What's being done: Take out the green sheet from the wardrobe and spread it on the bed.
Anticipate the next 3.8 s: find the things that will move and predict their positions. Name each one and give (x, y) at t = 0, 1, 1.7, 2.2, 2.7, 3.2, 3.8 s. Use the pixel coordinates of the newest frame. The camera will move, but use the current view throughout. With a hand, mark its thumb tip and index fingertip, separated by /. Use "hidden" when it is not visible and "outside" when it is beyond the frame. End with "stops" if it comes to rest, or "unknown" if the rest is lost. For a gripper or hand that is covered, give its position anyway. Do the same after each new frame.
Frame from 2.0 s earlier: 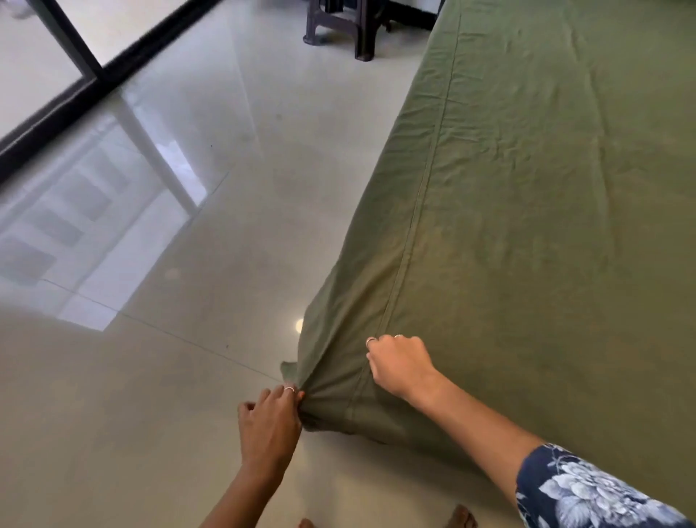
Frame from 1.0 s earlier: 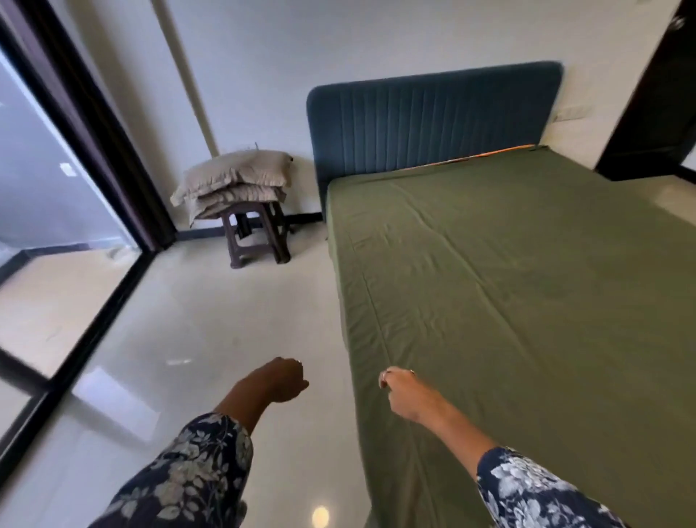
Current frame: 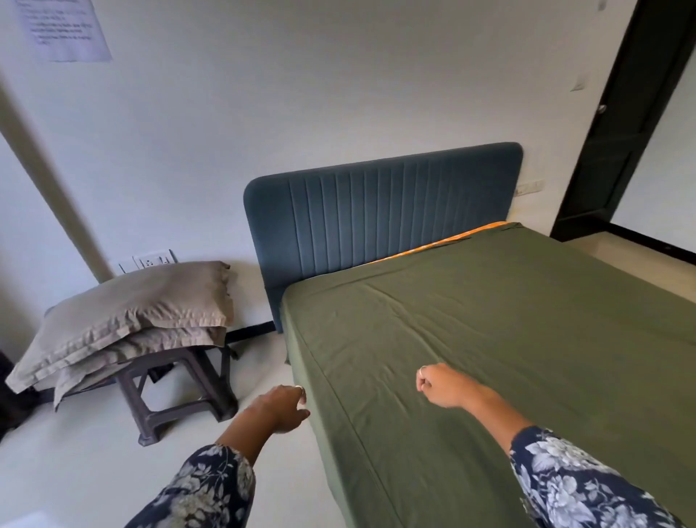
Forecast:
green bed sheet: (522, 348) (522, 348) (522, 348) (355, 278) (335, 285) (325, 268) (336, 287)
left hand: (308, 409)/(302, 400) (266, 273)/(267, 273) (287, 293)/(287, 289) (289, 296)/(283, 302) (272, 286)/(277, 281) (280, 259)/(285, 252) (289, 282)/(289, 286)
right hand: (431, 383)/(422, 396) (330, 255)/(328, 256) (338, 274)/(333, 270) (333, 285)/(327, 273) (328, 276)/(333, 276) (339, 249)/(340, 249) (332, 270)/(338, 265)

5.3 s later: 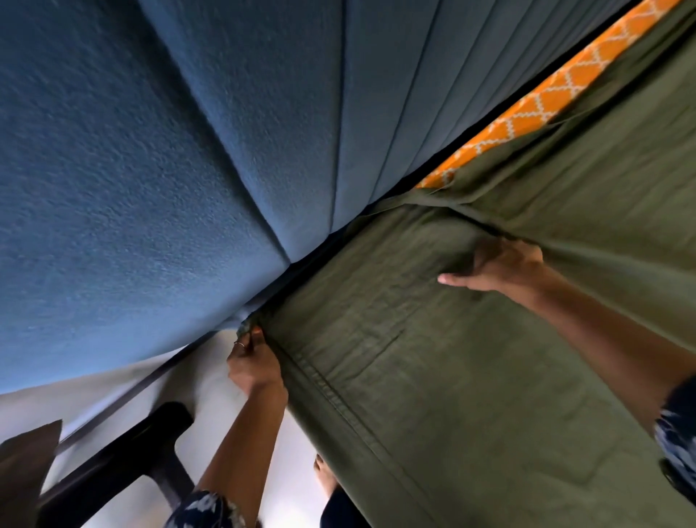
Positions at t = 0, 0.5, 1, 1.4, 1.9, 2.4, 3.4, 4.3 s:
green bed sheet: (500, 337) (481, 333) (487, 314) (583, 283) (580, 262) (566, 250) (539, 238) (615, 263)
left hand: (251, 331)/(252, 330) (247, 322)/(254, 327) (243, 318)/(244, 325) (365, 323)/(326, 289) (461, 171)/(461, 148) (469, 167)/(460, 161) (469, 142)/(449, 155) (542, 147)/(520, 132)
right hand: (441, 272)/(480, 256) (466, 266)/(475, 273) (427, 223)/(439, 227) (555, 182)/(559, 177) (580, 130)/(571, 117) (534, 139)/(528, 129) (491, 116)/(493, 114) (665, 163)/(682, 161)

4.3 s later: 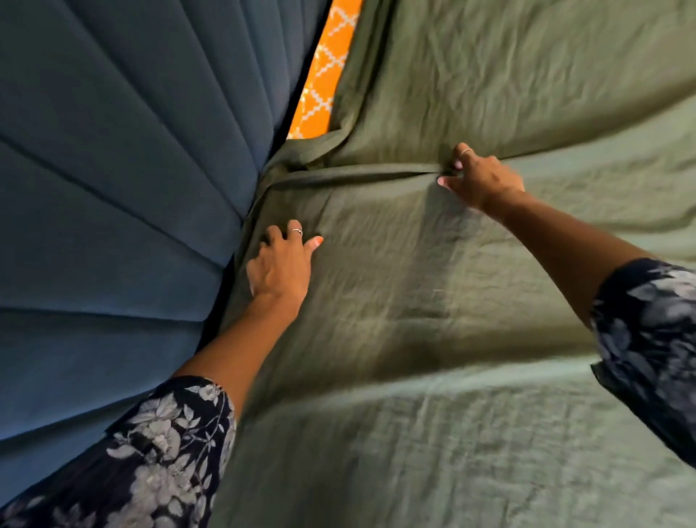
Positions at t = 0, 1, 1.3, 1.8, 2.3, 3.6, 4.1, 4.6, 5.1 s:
green bed sheet: (468, 272) (454, 215) (438, 200) (418, 190) (407, 196) (427, 111) (427, 113) (436, 97) (429, 80)
left hand: (316, 236)/(288, 225) (314, 202)/(272, 197) (311, 210)/(275, 200) (311, 209)/(281, 186) (311, 207)/(281, 189) (319, 132)/(298, 101) (320, 133)/(299, 108) stops
right hand: (440, 178)/(455, 162) (380, 78)/(391, 75) (352, 119)/(331, 106) (317, 100)/(306, 42) (284, 125)/(299, 120) outside (325, 54)/(321, 50) (349, 3)/outside outside

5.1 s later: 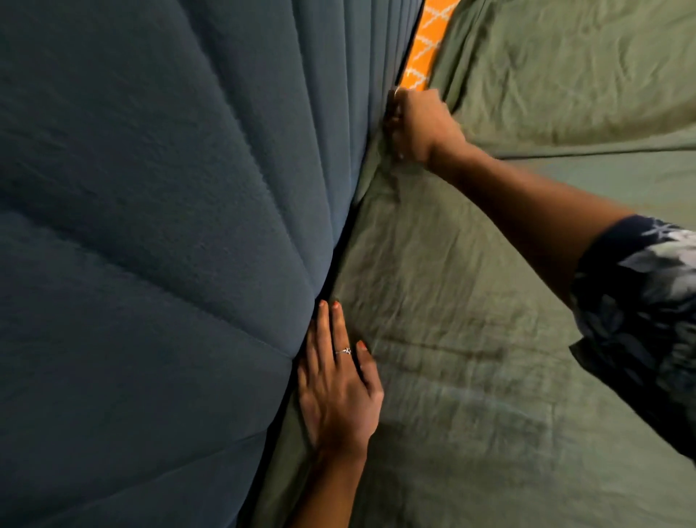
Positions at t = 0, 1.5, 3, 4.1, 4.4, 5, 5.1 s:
green bed sheet: (500, 283) (531, 295) stops
right hand: (396, 125)/(394, 118) (427, 436)/(426, 367) unknown

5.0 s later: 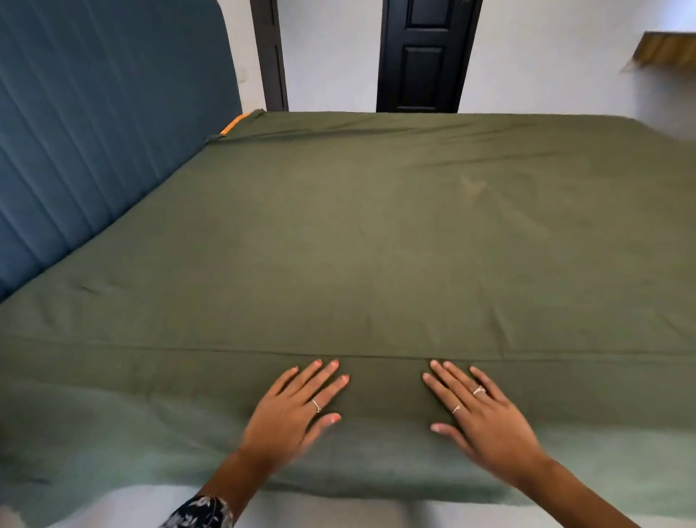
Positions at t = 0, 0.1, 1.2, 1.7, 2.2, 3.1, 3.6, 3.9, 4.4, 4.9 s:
green bed sheet: (381, 250) (381, 250) (433, 274) (477, 288) (493, 276) (581, 271) (639, 268) (691, 261) outside outside
left hand: (337, 413)/(342, 384) (337, 409)/(342, 379) (452, 441)/(453, 402) (512, 442)/(508, 426) (603, 462)/(604, 431) outside outside outside outside outside
right hand: (430, 421)/(429, 379) (430, 414)/(428, 374) (593, 441)/(589, 412) (651, 462)/(623, 452) outside outside outside outside outside outside

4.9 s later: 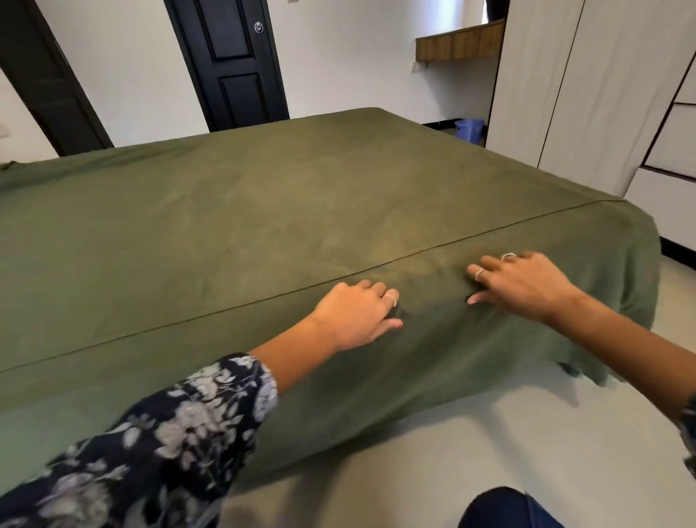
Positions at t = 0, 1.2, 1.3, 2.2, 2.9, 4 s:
green bed sheet: (272, 234) (409, 196) (418, 180) (455, 190) (414, 215) (414, 215)
left hand: (404, 315)/(390, 294) (551, 279)/(525, 272) (583, 273)/(563, 253) (614, 249)/(605, 247) (609, 265)/(602, 229) (479, 323)/(437, 314)
right hand: (475, 310)/(487, 284) (574, 279)/(560, 280) (569, 269)/(574, 263) (658, 249)/(654, 246) (632, 244)/(628, 226) (569, 313)/(565, 294)

